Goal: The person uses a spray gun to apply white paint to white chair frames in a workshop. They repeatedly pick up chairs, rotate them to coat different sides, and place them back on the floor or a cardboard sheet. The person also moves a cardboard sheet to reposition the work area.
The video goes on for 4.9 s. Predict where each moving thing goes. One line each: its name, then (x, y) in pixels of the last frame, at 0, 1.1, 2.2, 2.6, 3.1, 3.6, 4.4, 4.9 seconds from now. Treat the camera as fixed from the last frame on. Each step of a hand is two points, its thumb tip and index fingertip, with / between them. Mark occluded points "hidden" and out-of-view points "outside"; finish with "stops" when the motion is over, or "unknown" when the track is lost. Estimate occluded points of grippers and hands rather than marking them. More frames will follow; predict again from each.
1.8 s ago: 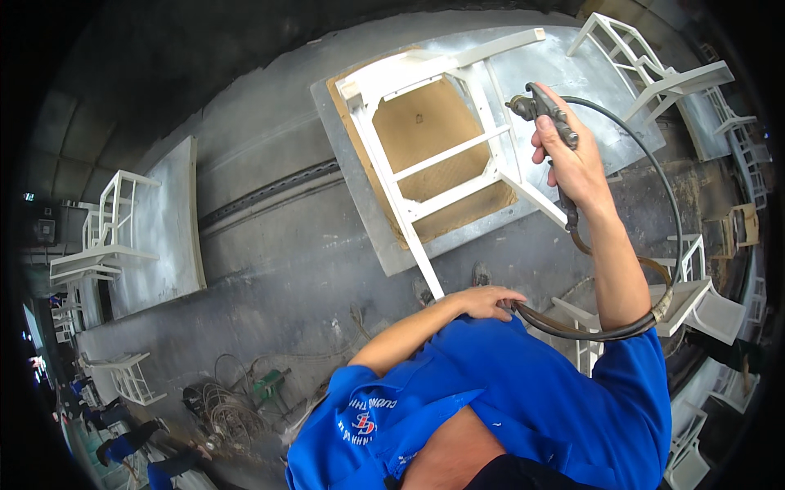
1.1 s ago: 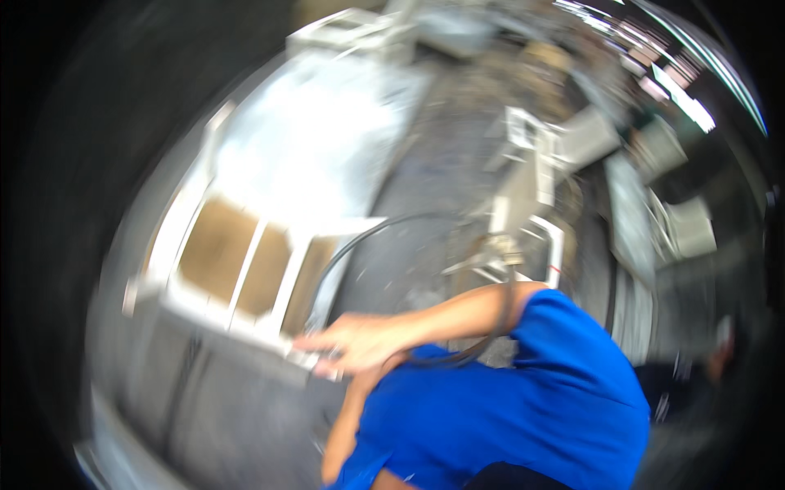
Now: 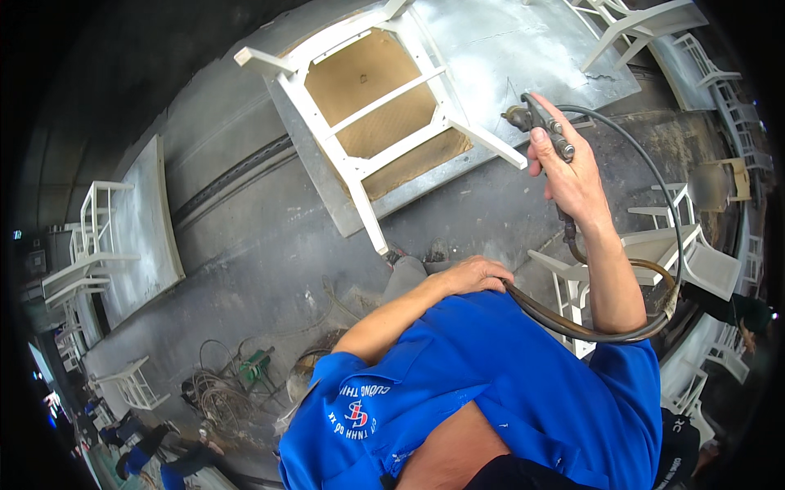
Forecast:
metal spray gun with hose: (543, 125) (475, 179) (497, 182) (353, 253) (307, 206) (254, 176) (237, 176) (303, 237)
left hand: (502, 291)/(509, 281) (471, 299)/(476, 288) (445, 304)/(452, 296) (368, 312)/(379, 305) (294, 312)/(302, 304) (283, 308)/(291, 301) (276, 311)/(283, 303) (285, 313)/(294, 307)
right hand: (528, 129)/(528, 102) (464, 181)/(467, 161) (485, 187)/(495, 163) (343, 261)/(353, 225) (297, 208)/(310, 183) (249, 183)/(252, 152) (230, 185)/(239, 153) (290, 238)/(310, 213)

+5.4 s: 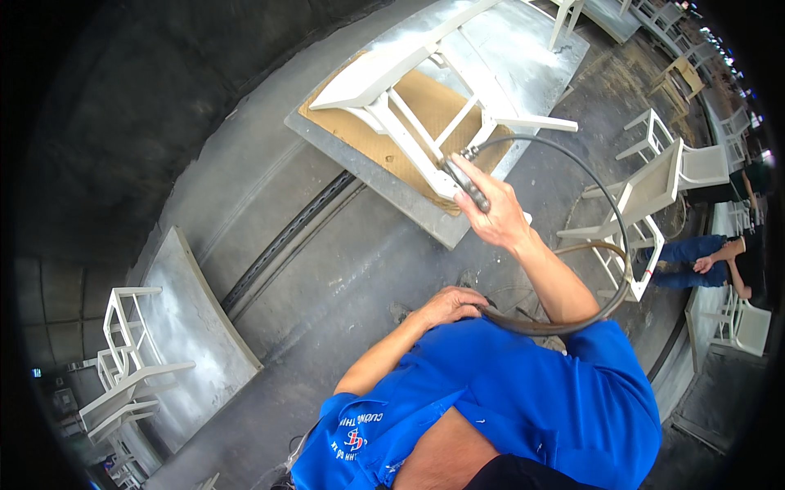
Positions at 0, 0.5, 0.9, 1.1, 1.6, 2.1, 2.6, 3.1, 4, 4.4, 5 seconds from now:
metal spray gun with hose: (465, 181) (584, 241) (574, 276) (584, 214) (563, 23) (476, 4) outside (375, 7) (355, 50) (373, 31) (352, 47)
left hand: (480, 316)/(487, 305) (481, 245)/(483, 241) (366, 158)/(370, 161) (357, 141)/(361, 145) (371, 193)/(373, 200) (358, 213)/(358, 218) (337, 268)/(338, 277) (345, 236)/(344, 241) (343, 258)/(344, 263) (353, 276)/(355, 283) (353, 269)/(354, 275)
right hand: (460, 198)/(459, 159) (576, 257)/(581, 217) (568, 293)/(569, 252) (573, 211)/(587, 200) (566, 16)/(576, 27) outside outside (369, 8)/(368, 1) (348, 52)/(347, 47) (365, 33)/(368, 27) (346, 48)/(346, 45)

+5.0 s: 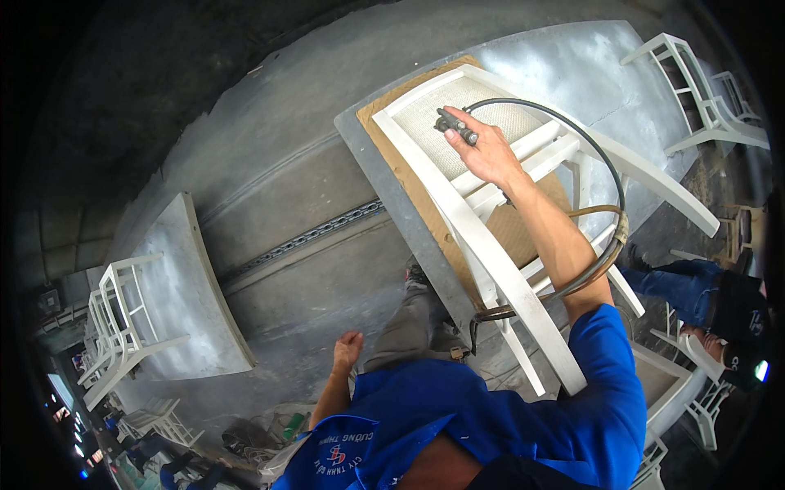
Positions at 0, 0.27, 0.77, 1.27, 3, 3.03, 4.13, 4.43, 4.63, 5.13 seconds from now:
metal spray gun with hose: (456, 126) (502, 112) (684, 315) (548, 453) hidden hidden hidden (510, 304) (506, 277) (552, 285)
white cane-back chair frame: (515, 178) (515, 178) (515, 178) (515, 178) (522, 170) (515, 168) (561, 155) (550, 142) (584, 144) (588, 131)
brown cardboard sheet: (470, 186) (470, 186) (470, 186) (470, 186) (470, 186) (470, 186) (470, 186) (470, 186) (470, 186) (396, 170)
left hand: (360, 334)/(360, 335) (362, 336)/(361, 338) (368, 280)/(367, 282) (401, 165)/(398, 175) outside outside (600, 190)/(625, 160) (406, 227)/(387, 211) (378, 254)/(370, 256) (385, 243)/(386, 246)
right hand: (447, 130)/(449, 109) (492, 118)/(496, 96) (673, 319)/(696, 284) (545, 470)/(584, 440) (594, 323)/(593, 316) (586, 312)/(584, 304) (641, 150)/(700, 192) (679, 170)/(708, 189) (706, 178)/(722, 199) (702, 170)/(731, 213)

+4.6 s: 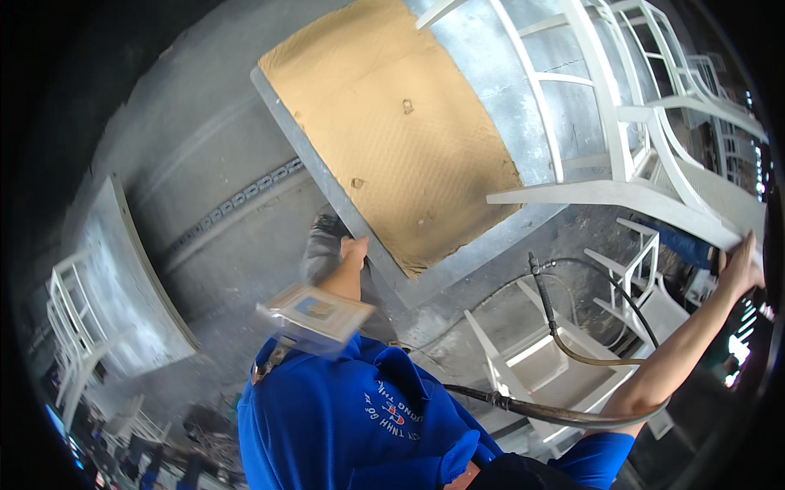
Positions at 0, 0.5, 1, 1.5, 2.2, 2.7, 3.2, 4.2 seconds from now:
metal spray gun with hose: (537, 277) (591, 291) (543, 324) (507, 246) hidden hidden hidden (153, 435)
white cane-back chair frame: (638, 153) (647, 142) (630, 125) (601, 109) (355, 485) stops
brown cardboard sheet: (392, 132) (403, 129) (367, 126) (256, 176) (89, 439) outside hidden (93, 372)
left hand: (366, 236)/(352, 238) (371, 221)/(371, 224) (284, 204)/(279, 208) (179, 329)/(181, 321) outside outside outside (99, 404)/(99, 405)
right hand: (748, 238)/(749, 254) (752, 238)/(755, 270) (738, 230)/(751, 267) (654, 182)/(672, 195) (153, 397)/(112, 367) (133, 470)/(107, 458) unknown

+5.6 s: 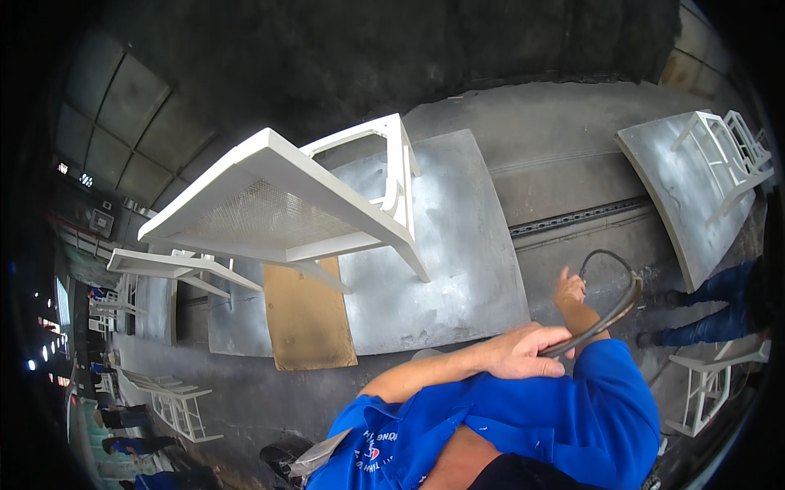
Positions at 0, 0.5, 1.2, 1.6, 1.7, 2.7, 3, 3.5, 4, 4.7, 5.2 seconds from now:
metal spray gun with hose: (577, 285) (580, 249) (612, 48) (597, 85) (588, 109) (350, 198) (387, 193) (385, 168) (373, 205) (376, 175) (373, 159)
white cane-back chair frame: (343, 220) (343, 220) (345, 209) (340, 222) (336, 234) (329, 256) (331, 254) (339, 252) stops
left hand: (563, 376)/(569, 357) (538, 401)/(550, 385) (249, 170)/(217, 163) (218, 226)/(190, 215) (210, 269)/(184, 256) (214, 345)/(180, 306) (210, 353)/(180, 315) (204, 434)/(198, 366) (241, 367)/(205, 396) (231, 368)/(213, 390) (238, 370)/(210, 396)
right hand: (560, 292)/(574, 269) (583, 229)/(578, 235) (597, 42)/(611, 13) (596, 93)/(599, 59) (585, 115)/(589, 85) (340, 216)/(337, 183) (373, 208)/(377, 169) (384, 182)/(366, 157) (374, 218)/(348, 201) (375, 188)/(351, 168) (368, 170)/(350, 151)

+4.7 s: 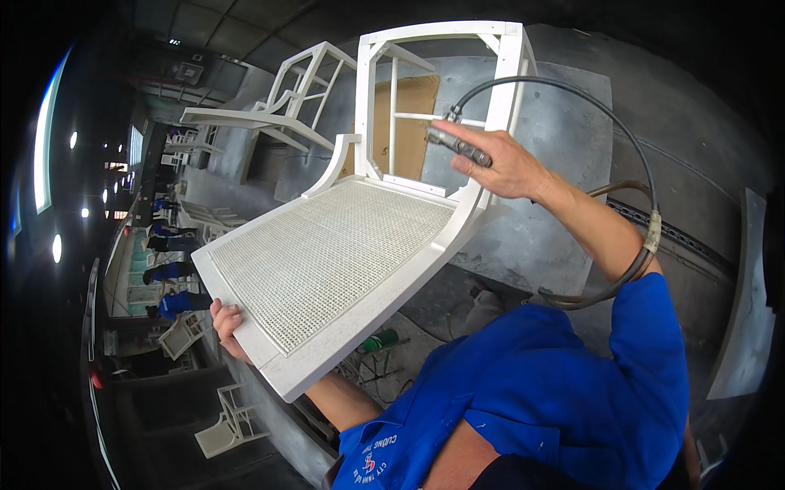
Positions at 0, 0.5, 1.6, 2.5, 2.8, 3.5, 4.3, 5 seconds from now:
metal spray gun with hose: (459, 145) (461, 124) (665, 291) (627, 374) (495, 426) (384, 243) (399, 164) (383, 179)
white cane-back chair frame: (405, 184) (403, 187) (408, 190) (414, 227) (537, 143) (568, 152) (558, 143) (570, 144)
left hand: (260, 308)/(243, 319) (266, 307)/(240, 322) (195, 249)/(185, 219) (326, 128)/(355, 41) (410, 104)/(410, 81) (428, 102)/(432, 102) (416, 114)/(421, 113) (417, 113)/(421, 110)
right hand: (449, 164)/(434, 122) (449, 141)/(440, 101) (664, 318)/(685, 262) (617, 384)/(647, 372) (459, 437)/(523, 442) (375, 242)/(400, 235) (385, 155)/(415, 145) (369, 180)/(396, 161)

